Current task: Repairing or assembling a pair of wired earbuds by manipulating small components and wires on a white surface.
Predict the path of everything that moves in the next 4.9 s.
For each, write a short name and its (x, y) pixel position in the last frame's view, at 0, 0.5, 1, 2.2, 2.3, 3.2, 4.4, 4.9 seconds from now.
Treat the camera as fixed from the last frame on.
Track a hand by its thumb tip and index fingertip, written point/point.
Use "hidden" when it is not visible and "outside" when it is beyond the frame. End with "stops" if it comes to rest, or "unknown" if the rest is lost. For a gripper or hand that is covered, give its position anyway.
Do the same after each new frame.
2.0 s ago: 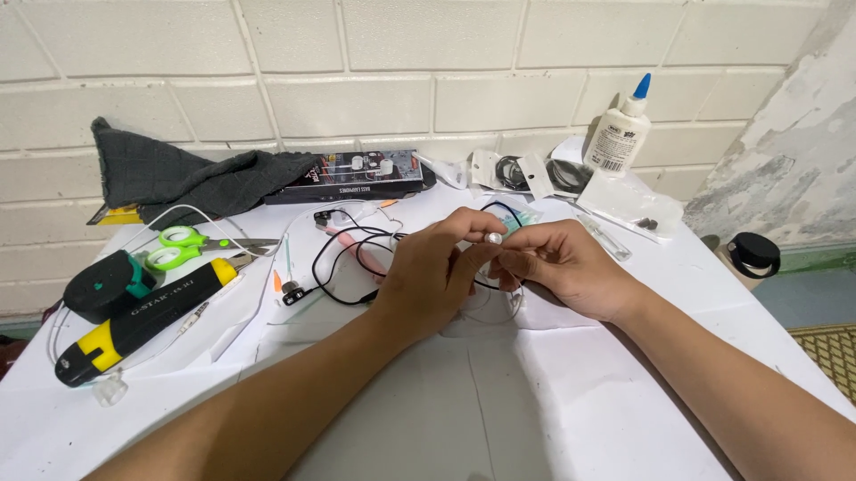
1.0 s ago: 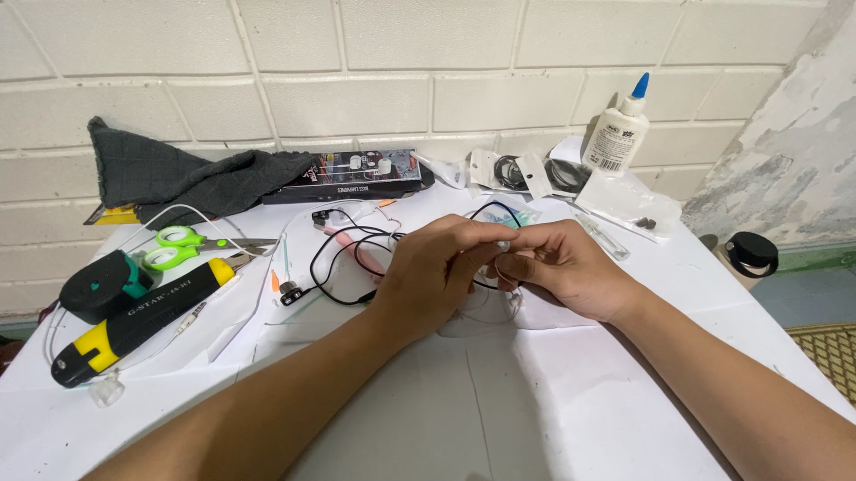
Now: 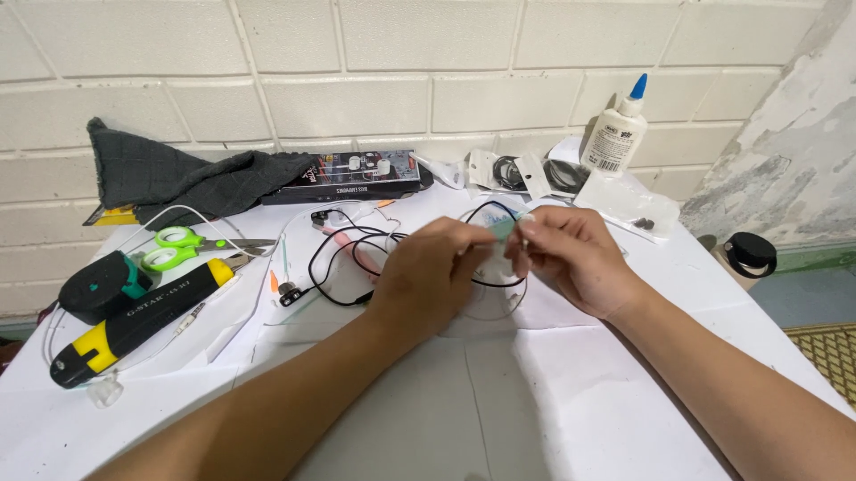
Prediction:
small white earbud housing: (524, 230) (555, 241) (571, 229) (556, 262) (554, 261) hidden (541, 251) (535, 253)
thin pale wire with earbud speaker: (510, 310) (523, 285) (519, 280) (542, 293) stops
left hand: (486, 243)/(494, 235) (487, 275)/(495, 268) (463, 264)/(476, 242) (473, 268)/(487, 249) (471, 272)/(486, 255) (497, 269)/(512, 245) (475, 254)/(488, 248) (486, 257)/(482, 255)
right hand: (524, 226)/(510, 241) (551, 227)/(567, 255) (550, 236)/(572, 223) (557, 273)/(542, 266) (558, 273)/(543, 263) (518, 256)/(513, 216) (545, 260)/(537, 245) (535, 261)/(533, 247)

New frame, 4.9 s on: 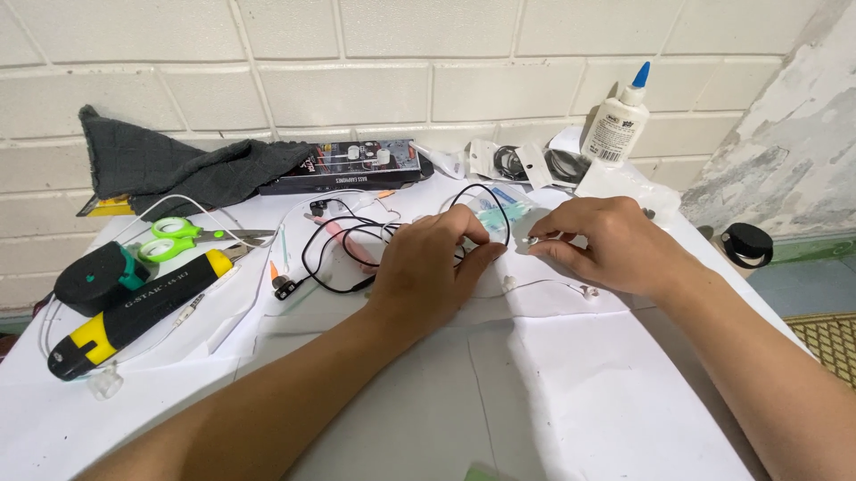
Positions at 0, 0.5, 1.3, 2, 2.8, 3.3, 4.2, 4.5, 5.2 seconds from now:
small white earbud housing: (535, 240) (533, 238) (534, 232) (526, 225) (520, 228) (515, 234) (509, 238) (506, 237) (511, 242)
left hand: (487, 244)/(483, 243) (486, 252)/(494, 243) (490, 251)/(503, 244) (487, 249)/(510, 235) (494, 239)/(513, 231) (494, 238)/(501, 230) stops
right hand: (536, 248)/(533, 234) (528, 244)/(533, 236) (540, 243)/(538, 231) (531, 229)/(522, 218) (519, 243)/(522, 216) (512, 250)/(514, 223) (508, 258)/(505, 223) (508, 259)/(509, 229) (510, 260)/(515, 232)

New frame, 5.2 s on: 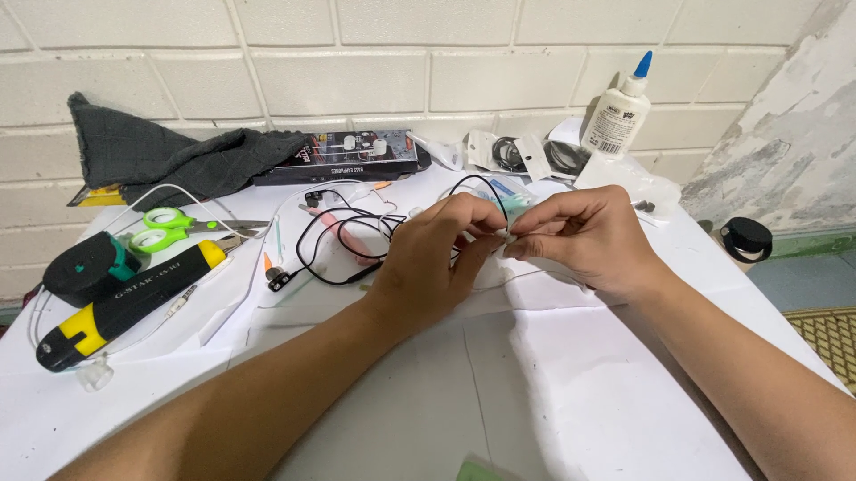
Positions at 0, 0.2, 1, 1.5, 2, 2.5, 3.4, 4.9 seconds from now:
right hand: (508, 255)/(513, 226) (508, 255)/(513, 228) (514, 247)/(513, 217) (510, 253)/(510, 225) (507, 257)/(511, 233) (508, 257)/(514, 233) (509, 262)/(514, 240) (520, 242)/(523, 214)

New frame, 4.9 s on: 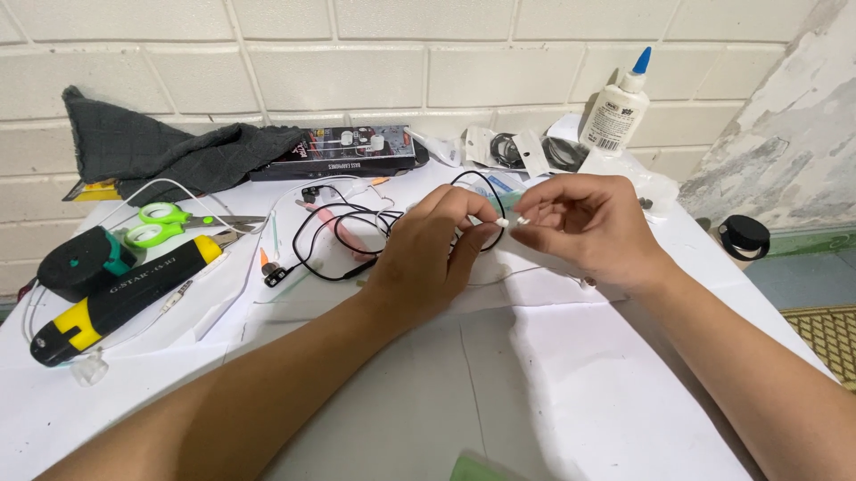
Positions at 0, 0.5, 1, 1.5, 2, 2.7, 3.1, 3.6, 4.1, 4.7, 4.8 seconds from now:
left hand: (488, 221)/(492, 223) (484, 220)/(492, 221) (484, 219)/(492, 220) (498, 231)/(498, 222) (494, 232)/(495, 225) (489, 223)/(495, 225) (489, 224)/(491, 222) (487, 221)/(492, 225) (487, 219)/(491, 224) (483, 213)/(482, 208) (491, 225)/(492, 224)
right hand: (518, 237)/(521, 209) (507, 235)/(502, 212) (505, 235)/(500, 218) (511, 233)/(502, 219) (506, 237)/(497, 214) (511, 242)/(509, 205) (509, 245)/(509, 209) (509, 247)/(508, 213) (509, 247)/(510, 220) stops

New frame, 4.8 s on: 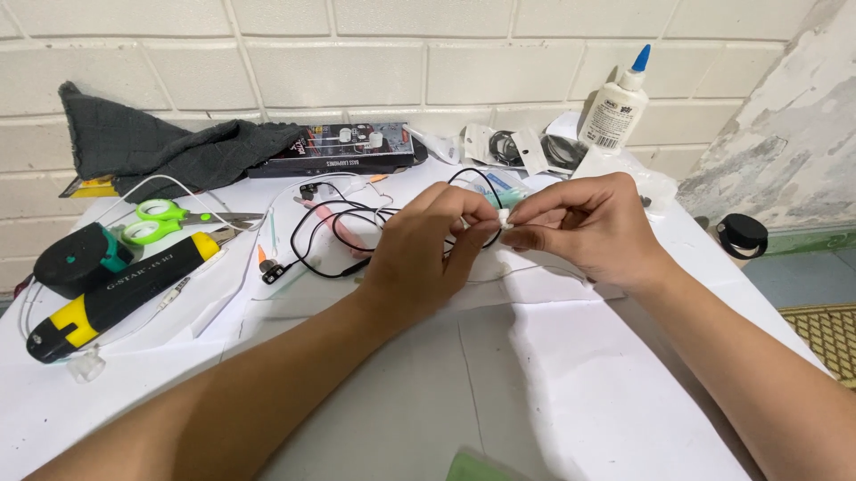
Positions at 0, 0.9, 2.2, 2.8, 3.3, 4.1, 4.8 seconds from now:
small white earbud housing: (504, 218) (496, 222) (518, 215) (517, 220) (522, 209) (520, 212) (518, 199)
left hand: (489, 223)/(491, 222) (486, 225)/(480, 223) (496, 224)/(498, 207) (508, 237)/(511, 215) (510, 243)/(523, 200) (511, 247)/(530, 190) (508, 249)/(520, 185)
right hand: (509, 240)/(513, 216) (503, 235)/(508, 220) (530, 227)/(529, 207) (523, 238)/(515, 201) (524, 224)/(521, 193) (525, 218)/(526, 200) (525, 210)/(522, 189)

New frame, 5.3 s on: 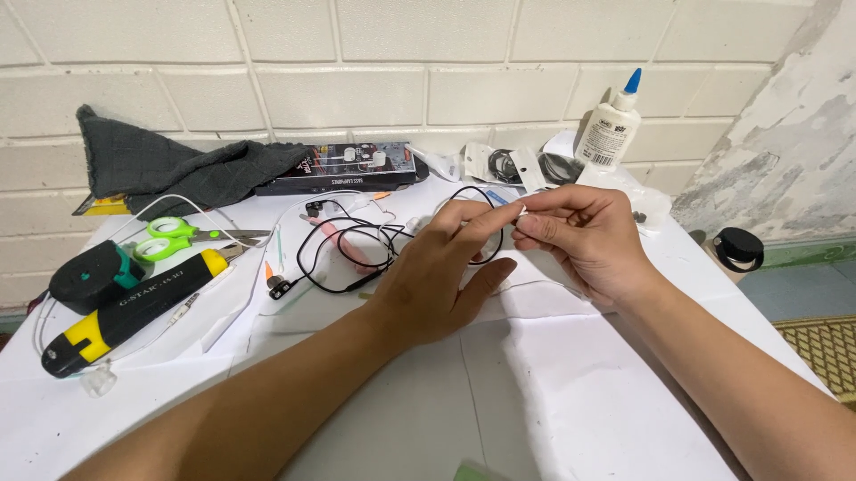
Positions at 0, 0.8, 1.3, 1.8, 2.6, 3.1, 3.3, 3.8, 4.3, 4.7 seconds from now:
small white earbud housing: (523, 211) (521, 212) (519, 210) (518, 214) (515, 222) (516, 223) (515, 222) (506, 241) hidden hidden
left hand: (507, 264)/(518, 209) (505, 262)/(515, 205) (504, 262)/(516, 210) (497, 250)/(510, 211) (503, 255)/(506, 220) (508, 260)/(504, 220) (506, 263)/(502, 224) (501, 249)/(519, 226) (494, 248)/(506, 237) (494, 250)/(500, 246)
right hand: (529, 223)/(526, 204) (525, 226)/(525, 200) (524, 226)/(523, 200) (524, 227)/(522, 203) (523, 236)/(520, 211) (521, 239)/(518, 210) (519, 244)/(515, 212) (512, 257)/(507, 200) (512, 254)/(506, 208) (511, 254)/(504, 209)

